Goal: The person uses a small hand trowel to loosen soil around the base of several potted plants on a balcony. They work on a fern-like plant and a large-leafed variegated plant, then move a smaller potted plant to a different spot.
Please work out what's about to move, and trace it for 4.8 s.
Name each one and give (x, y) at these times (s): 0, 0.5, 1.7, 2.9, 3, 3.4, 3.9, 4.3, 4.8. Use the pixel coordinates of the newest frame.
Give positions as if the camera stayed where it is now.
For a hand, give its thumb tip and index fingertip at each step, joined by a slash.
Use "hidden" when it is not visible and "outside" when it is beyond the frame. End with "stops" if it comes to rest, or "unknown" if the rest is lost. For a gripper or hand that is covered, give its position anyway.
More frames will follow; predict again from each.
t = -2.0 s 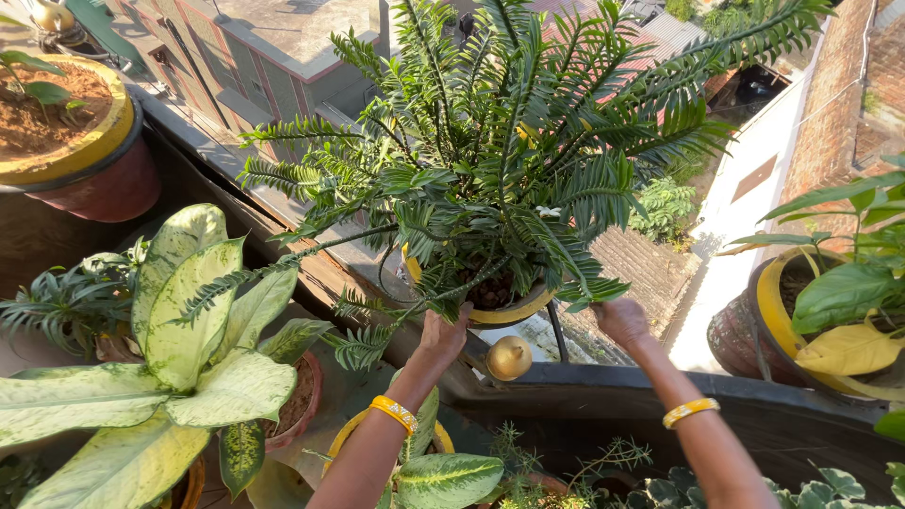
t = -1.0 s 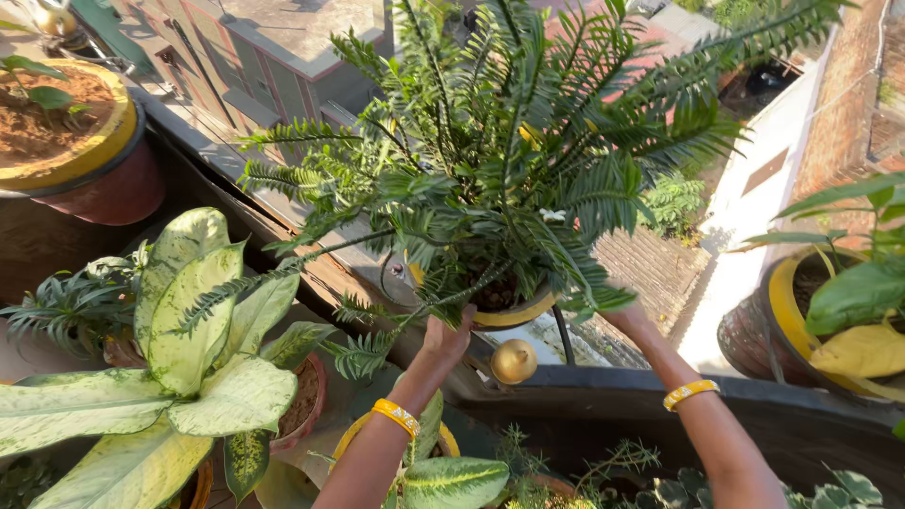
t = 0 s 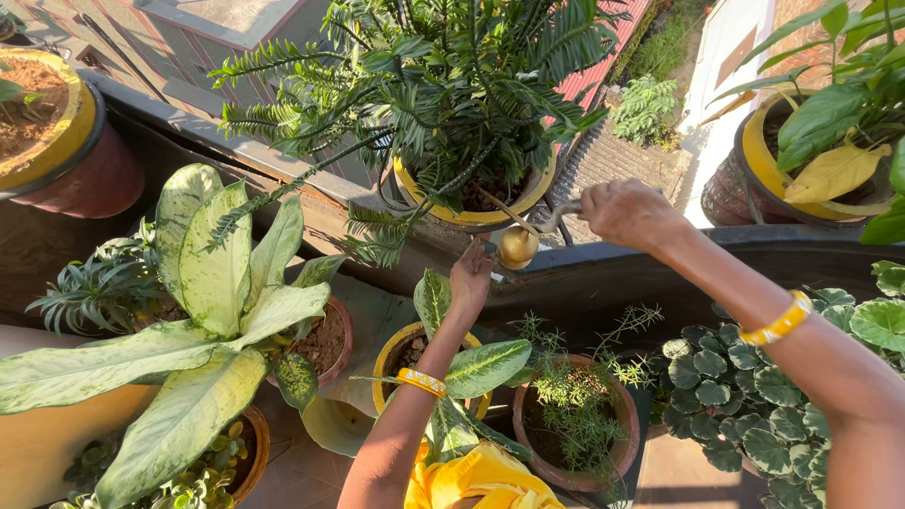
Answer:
small metal hand trowel: (534, 225) (496, 203) (484, 199) (494, 200) (493, 200) (457, 195) (457, 192) (491, 215) (501, 207)
left hand: (490, 258)/(475, 236) (468, 259)/(449, 242) (454, 259)/(432, 241) (458, 226)/(455, 228) (455, 210)/(428, 195) (429, 151)/(402, 137) (420, 124)/(419, 130) (424, 129)/(421, 138) (428, 124)/(428, 132)
right hand: (595, 209)/(609, 199) (525, 183)/(532, 183) (500, 192)/(482, 186) (503, 210)/(515, 204) (498, 209)/(508, 205) (470, 211)/(475, 215) (463, 209)/(468, 209) (485, 207)/(483, 207) (492, 204)/(495, 209)

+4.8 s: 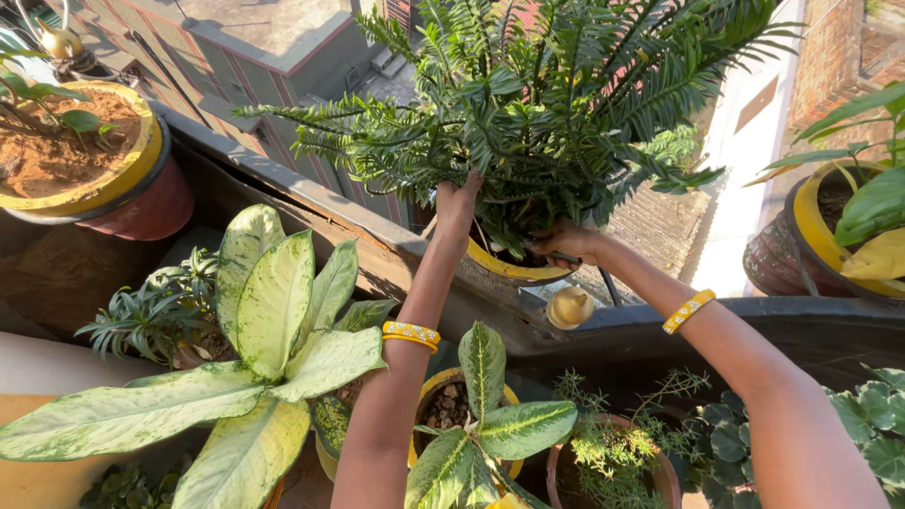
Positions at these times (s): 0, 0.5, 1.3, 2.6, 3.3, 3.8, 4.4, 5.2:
small metal hand trowel: (540, 250) (541, 244) (534, 254) (614, 348) (602, 218) (580, 234) hidden hidden
left hand: (478, 169)/(476, 176) (472, 170)/(469, 182) (469, 177)/(463, 194) (582, 324)/(586, 317) (506, 274)/(486, 238) (511, 260)/(489, 227) (512, 267)/(494, 240) (514, 262)/(494, 231)
right hand: (532, 248)/(533, 252) (541, 239)/(533, 243) (550, 266)/(549, 271) (647, 426)/(624, 398) (604, 257)/(605, 248) (580, 251)/(579, 248) (572, 211)/(564, 198) (588, 199)/(579, 185)

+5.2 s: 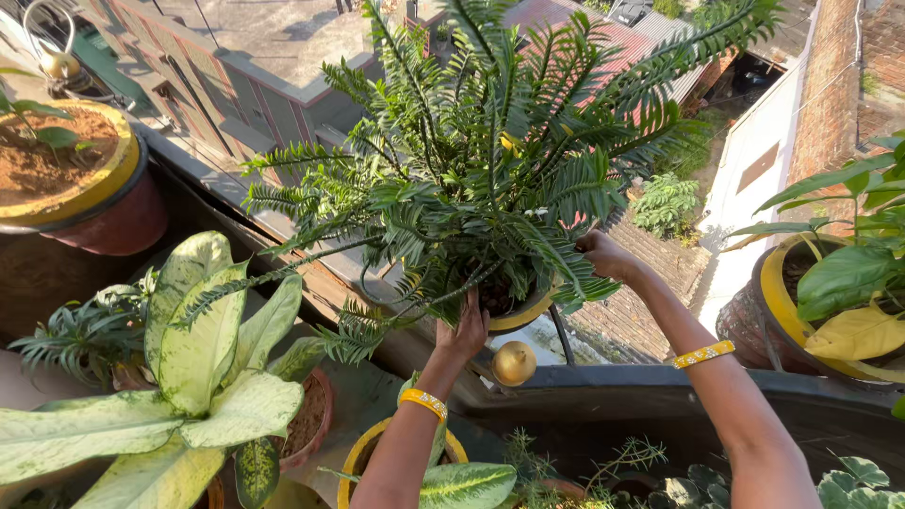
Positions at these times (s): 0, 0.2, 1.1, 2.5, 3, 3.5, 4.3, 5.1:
small metal hand trowel: hidden hidden hidden (597, 315) (501, 331) (483, 332) (474, 315) (472, 321)
left hand: (488, 310)/(470, 276) (490, 309)/(474, 278) (490, 309)/(473, 276) (457, 384)/(449, 332) (442, 419)/(444, 387) (443, 427)/(450, 405) (448, 416)/(447, 384) (425, 394)/(421, 367)
right hand: (570, 251)/(564, 235) (560, 238)/(553, 225) (554, 260)/(550, 253) (628, 410)/(622, 353) (534, 433)/(529, 372) (487, 389)/(491, 363) (494, 373)/(501, 370) (477, 372)/(476, 332)

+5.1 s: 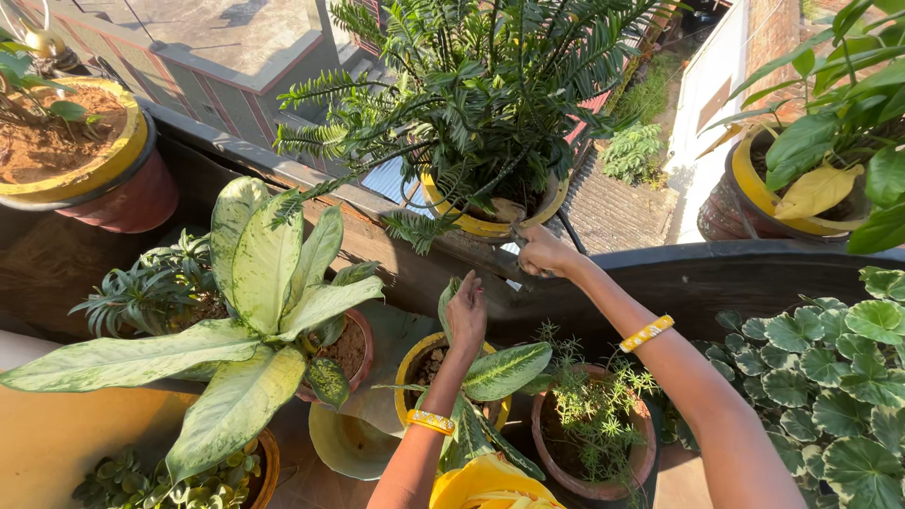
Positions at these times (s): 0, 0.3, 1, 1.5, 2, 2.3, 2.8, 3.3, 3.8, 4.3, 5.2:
small metal hand trowel: (512, 219) (497, 233) (504, 225) (504, 225) (476, 240) (501, 219) (531, 204) (548, 205) (563, 187) (554, 214) (561, 205)
left hand: (478, 290)/(470, 271) (475, 287)/(466, 267) (476, 282)/(468, 265) (463, 285)/(457, 271) (455, 285)/(447, 272) (461, 279)/(447, 263) (478, 254)/(478, 218) (477, 244)/(478, 213) (481, 236)/(479, 216) (484, 244)/(483, 215) (486, 243)/(484, 214)
right hand: (524, 259)/(514, 231) (503, 276)/(500, 236) (502, 264)/(503, 233) (498, 274)/(498, 237) (467, 272)/(475, 235) (505, 264)/(504, 228) (579, 237)/(550, 212) (571, 261)/(562, 226) (619, 219)/(577, 200) (592, 269)/(571, 232) (606, 253)/(583, 217)

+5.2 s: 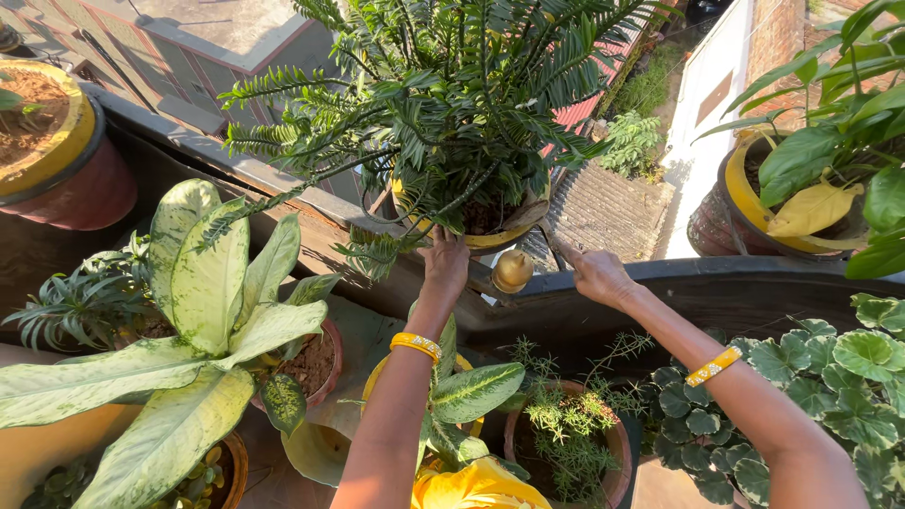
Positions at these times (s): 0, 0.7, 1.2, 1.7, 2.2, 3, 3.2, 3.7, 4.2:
small metal hand trowel: (536, 221) (546, 220) (555, 208) (557, 212) (550, 203) (562, 184) (565, 179) (554, 198) (542, 219)
left hand: (459, 256)/(457, 226) (466, 263)/(463, 233) (457, 262)/(460, 233) (459, 243)/(454, 233) (458, 238)/(454, 236) (456, 243)/(455, 242) stops
right hand: (581, 272)/(558, 233) (591, 260)/(572, 224) (613, 244)/(586, 208) (596, 246)/(580, 216) (604, 220)/(578, 196) (581, 200)/(578, 201) (575, 186)/(587, 181) (583, 192)/(590, 190) (571, 239)/(588, 245)

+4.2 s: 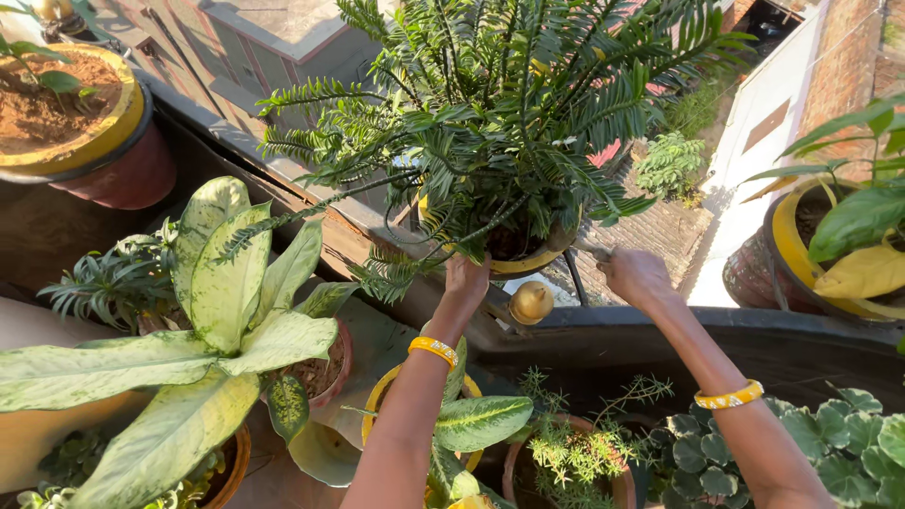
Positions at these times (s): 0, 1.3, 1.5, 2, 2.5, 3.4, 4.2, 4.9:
small metal hand trowel: (574, 242) (473, 274) (495, 266) (438, 266) (446, 276) hidden hidden (386, 212)
left hand: (484, 261)/(481, 255) (454, 354)/(453, 332) (445, 357)/(446, 336) (418, 315)/(409, 295) (437, 302)/(437, 296) (390, 256)/(394, 251) (385, 258)/(386, 250) (379, 252)/(377, 240)
right hand: (602, 266)/(619, 274) (469, 286)/(469, 289) (493, 280)/(492, 287) (433, 261)/(432, 266) (444, 308)/(436, 307) (522, 269)/(519, 256) (521, 270)/(517, 261) (516, 276)/(514, 265)

